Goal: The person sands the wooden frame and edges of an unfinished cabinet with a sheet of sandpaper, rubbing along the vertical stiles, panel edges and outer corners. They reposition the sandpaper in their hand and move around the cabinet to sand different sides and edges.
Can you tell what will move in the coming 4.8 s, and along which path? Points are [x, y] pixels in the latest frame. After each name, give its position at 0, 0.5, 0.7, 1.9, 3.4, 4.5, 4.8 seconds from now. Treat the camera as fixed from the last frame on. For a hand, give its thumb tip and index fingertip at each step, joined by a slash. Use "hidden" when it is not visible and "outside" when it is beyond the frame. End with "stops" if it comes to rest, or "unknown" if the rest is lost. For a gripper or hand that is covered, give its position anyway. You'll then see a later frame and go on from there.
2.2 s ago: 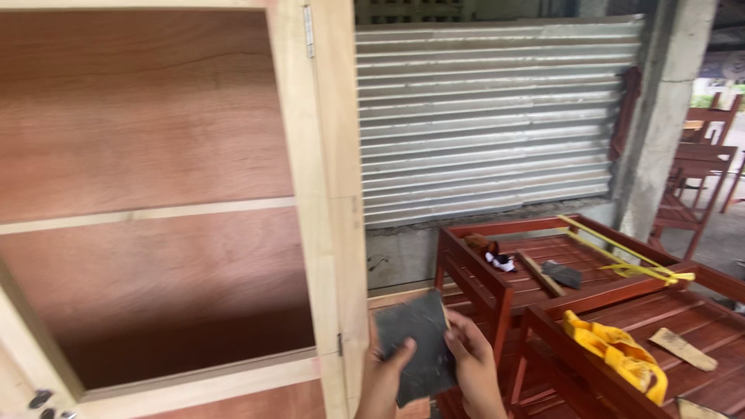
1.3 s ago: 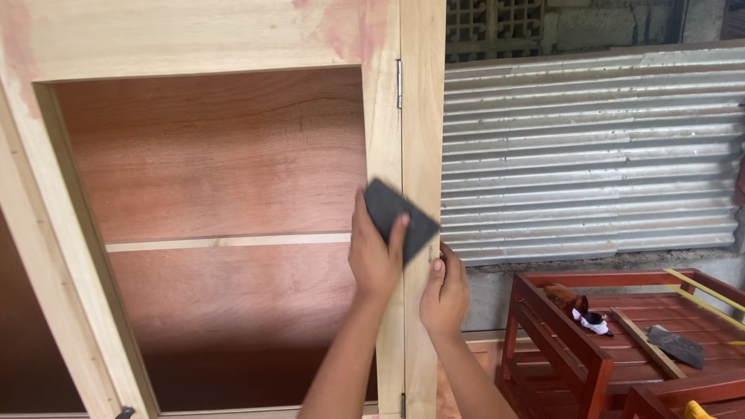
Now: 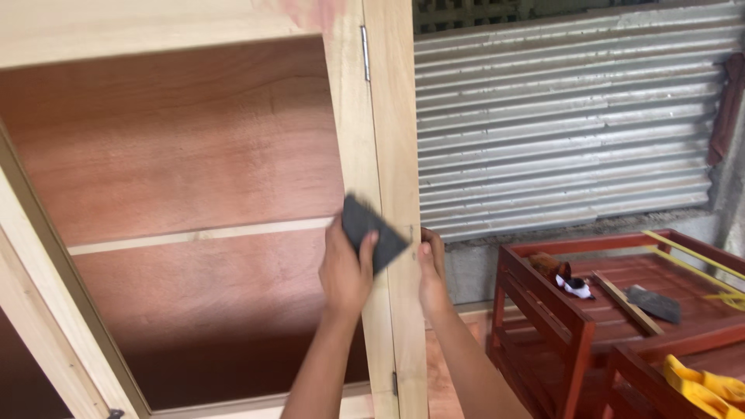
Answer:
dark gray sandpaper sheet: [370, 235] [370, 228] [375, 273] [333, 160] [342, 126] [342, 108] [358, 272]
left hand: [373, 233]/[339, 211] [385, 224]/[353, 218] [389, 260]/[353, 247] [350, 152]/[320, 124] [356, 115]/[305, 95] [360, 120]/[311, 96] [372, 260]/[333, 237]
right hand: [427, 242]/[415, 229] [424, 244]/[417, 228] [434, 243]/[416, 230] [425, 250]/[413, 244] [414, 185]/[415, 166] [406, 185]/[408, 163] [408, 186]/[408, 165]

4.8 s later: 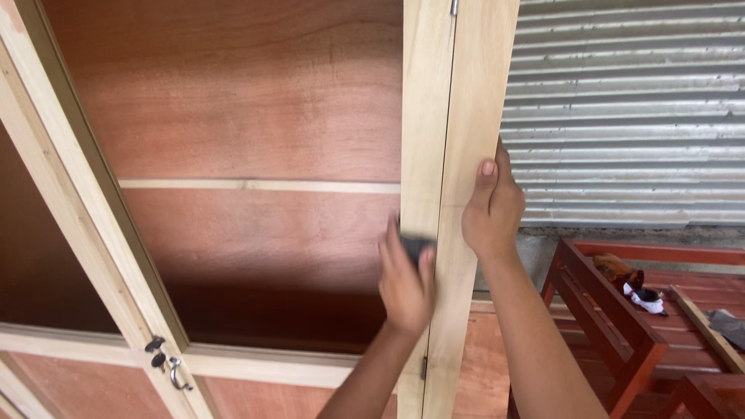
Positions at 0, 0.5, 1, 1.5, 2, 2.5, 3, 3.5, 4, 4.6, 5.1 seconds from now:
dark gray sandpaper sheet: [413, 253] [416, 188] [407, 274] [407, 225] [408, 317] [417, 223] [421, 158] [381, 305] [436, 334] [479, 269] [464, 233]
left hand: [431, 241]/[389, 209] [431, 184]/[392, 155] [422, 265]/[396, 237] [419, 218]/[398, 195] [414, 319]/[399, 292] [432, 235]/[386, 204] [438, 186]/[385, 152] [397, 321]/[373, 297] [401, 333]/[438, 315] [417, 264]/[438, 243] [433, 225]/[426, 202]
right hand: [490, 161]/[489, 136] [497, 171]/[492, 146] [470, 261]/[471, 223] [471, 264]/[472, 227] [470, 264]/[471, 226] [471, 274]/[469, 236] [470, 276]/[469, 239] [473, 284]/[494, 253] [426, 355]/[435, 314] [458, 282]/[524, 237] [455, 194]/[517, 155]

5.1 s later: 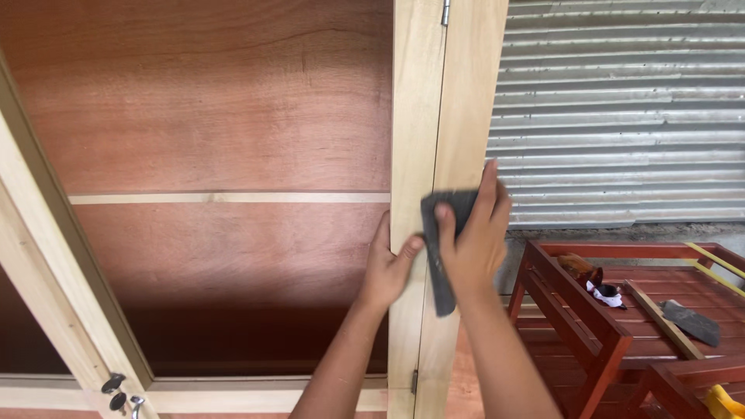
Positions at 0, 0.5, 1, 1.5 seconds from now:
dark gray sandpaper sheet: [451, 239] [454, 245] [489, 231] [442, 224]
left hand: [421, 232]/[410, 210] [393, 231]/[399, 225] [453, 240]/[454, 224] [388, 230]/[385, 211]
right hand: [440, 201]/[498, 162] [443, 221]/[490, 194] [472, 220]/[544, 184] [426, 213]/[473, 179]

